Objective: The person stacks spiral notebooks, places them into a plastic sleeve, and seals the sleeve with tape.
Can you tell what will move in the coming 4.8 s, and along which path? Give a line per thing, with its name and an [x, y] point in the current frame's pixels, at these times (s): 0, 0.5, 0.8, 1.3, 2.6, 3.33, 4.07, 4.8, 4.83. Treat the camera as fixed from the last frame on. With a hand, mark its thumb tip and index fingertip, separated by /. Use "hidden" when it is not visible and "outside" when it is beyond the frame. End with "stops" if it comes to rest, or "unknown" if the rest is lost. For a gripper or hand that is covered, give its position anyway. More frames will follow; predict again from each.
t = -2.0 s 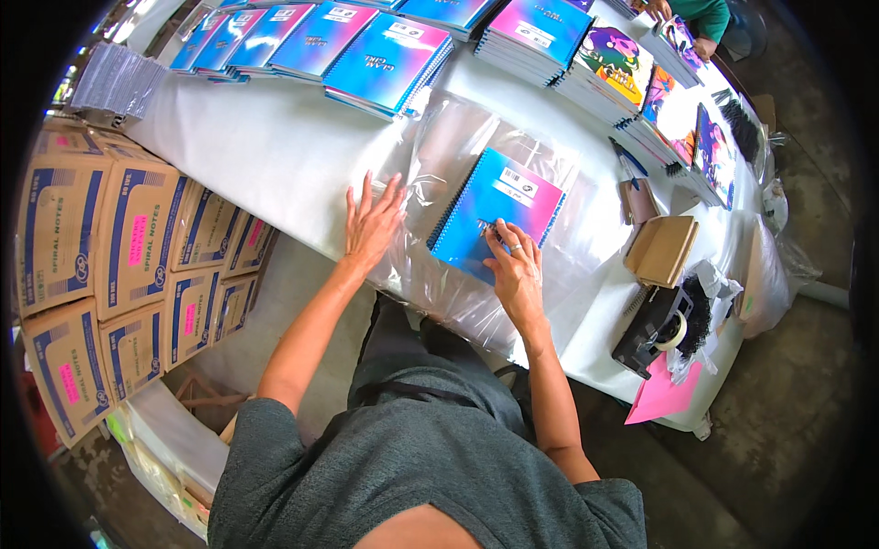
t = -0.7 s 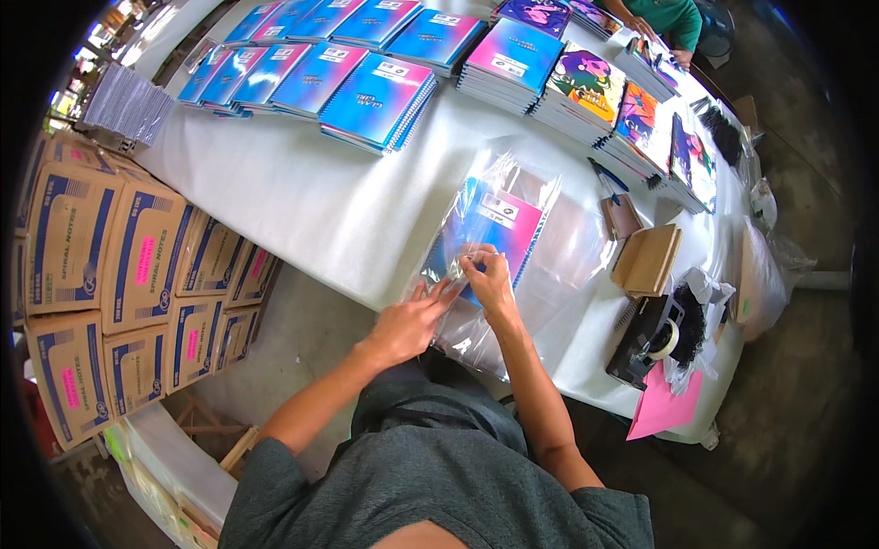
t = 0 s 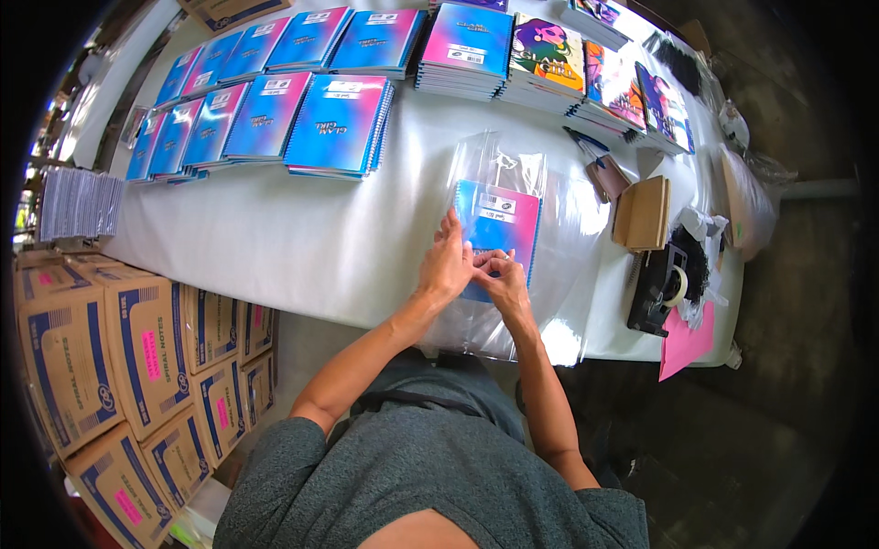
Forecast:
left hand: [468, 242]/[446, 210] [474, 250]/[495, 201] [470, 191]/[487, 197] [469, 211]/[530, 213] [453, 225]/[484, 227] [457, 246]/[483, 254] [491, 233]/[514, 240] [500, 239]/[516, 240] [500, 239]/[516, 240]
right hand: [470, 270]/[477, 278] [476, 274]/[481, 283] [485, 274]/[489, 286] [493, 283]/[492, 293] [488, 260]/[506, 257] [619, 311]/[622, 311] [525, 287]/[492, 266] stops

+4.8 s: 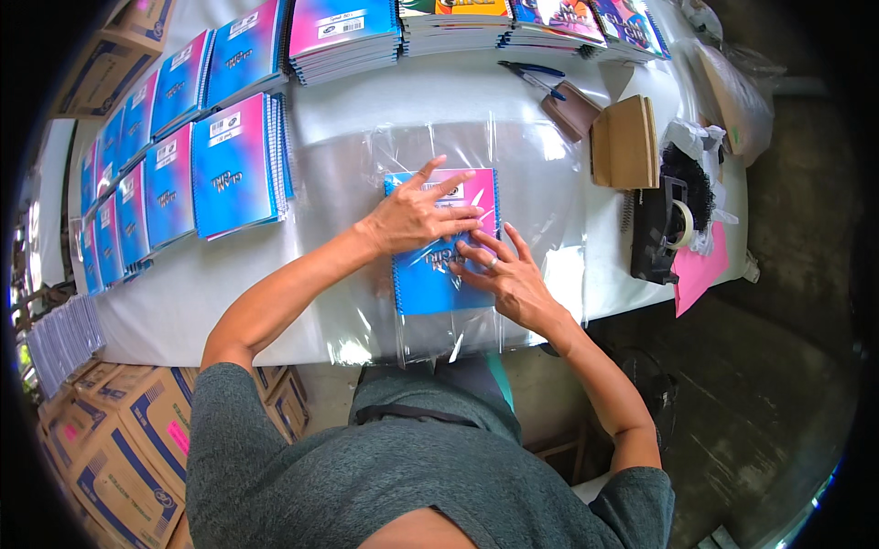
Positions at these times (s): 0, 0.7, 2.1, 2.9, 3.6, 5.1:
stack of blue and pink spiral notebooks: [444, 242] [444, 242] [444, 242] [449, 261] [478, 255] [473, 247]
clear plastic wrapping sheet: [444, 242] [437, 241] [448, 235] [449, 261] [483, 270] [478, 256]
left hand: [453, 229]/[473, 223] [426, 227]/[511, 174] [417, 213]/[493, 165] [414, 280]/[399, 200] [415, 300]/[404, 268] [434, 285]/[461, 260]
right hand: [499, 279]/[452, 268] [669, 259]/[663, 259] [458, 246]/[498, 225] [477, 302]/[511, 216] [527, 307]/[555, 268] [625, 201]/[628, 157]

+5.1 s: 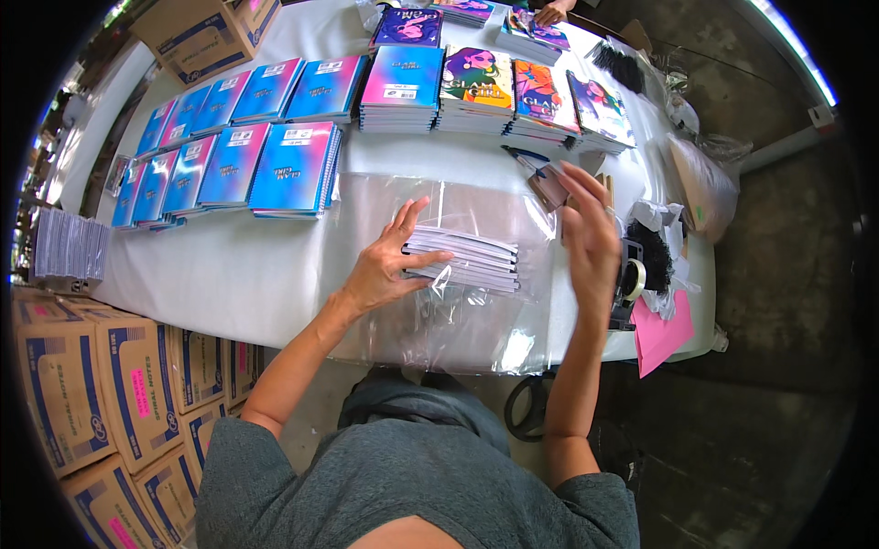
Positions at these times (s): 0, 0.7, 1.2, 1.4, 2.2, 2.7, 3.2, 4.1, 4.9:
left hand: [425, 284]/[450, 257] [439, 283]/[454, 248] [446, 311]/[445, 262] [413, 296]/[407, 255] [432, 288]/[449, 250] [436, 280]/[450, 252] [438, 255]/[452, 233] [441, 240]/[458, 236] [427, 275]/[468, 258]
right hand: [561, 208]/[562, 180] [534, 209]/[529, 188] [475, 292]/[485, 266] [471, 297]/[482, 268] [534, 302]/[542, 270] [490, 288]/[489, 271] [488, 264]/[494, 253] [488, 256]/[482, 235] [449, 279]/[439, 286]

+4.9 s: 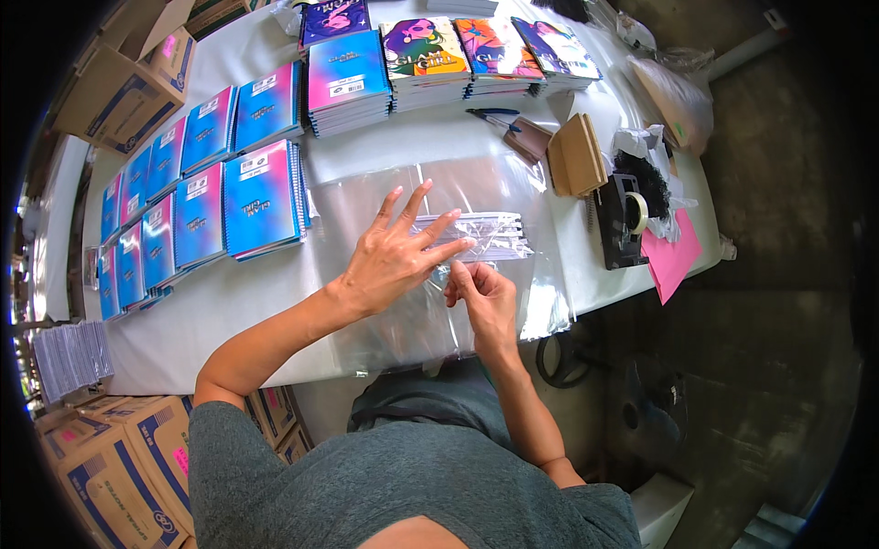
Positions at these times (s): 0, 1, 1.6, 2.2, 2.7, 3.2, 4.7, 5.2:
stack of blue and pink spiral notebooks: [470, 240] [444, 235] [467, 228] [468, 237] [472, 222] [483, 241] [475, 232] [473, 227]
clear plastic wrapping sheet: [467, 246] [446, 241] [467, 234] [468, 241] [467, 225] [484, 245] [475, 233] [473, 231]
left hand: [431, 269]/[469, 242] [427, 265]/[443, 192] [444, 255]/[441, 174] [325, 164]/[296, 136] [446, 282]/[423, 209] [468, 276]/[429, 155] [422, 263]/[457, 236] [424, 257]/[454, 237]
right hand: [456, 268]/[448, 277] [639, 253]/[633, 256] [459, 272]/[459, 280] [405, 287]/[391, 261] [518, 260]/[518, 190] [522, 270]/[521, 177] [487, 177]/[483, 158] [521, 274]/[521, 226]

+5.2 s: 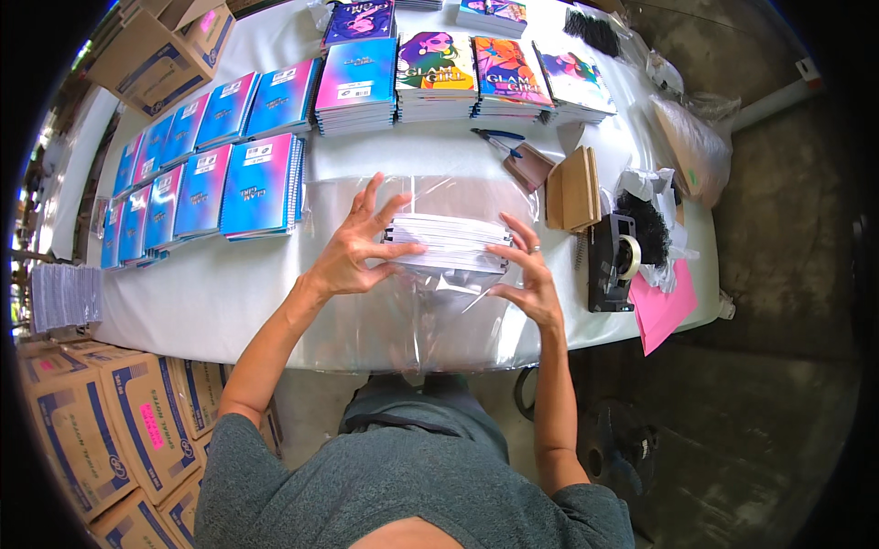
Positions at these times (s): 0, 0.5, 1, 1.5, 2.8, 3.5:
left hand: [393, 267]/[421, 252] [414, 268]/[429, 246] [428, 235]/[430, 190] [422, 246]/[440, 233] [422, 268]/[457, 209] [415, 269]/[446, 200]
right hand: [486, 300]/[492, 252] [470, 274]/[475, 260] [470, 247]/[483, 230] [474, 252]/[465, 234] [583, 295]/[580, 287] [627, 319]/[636, 326]

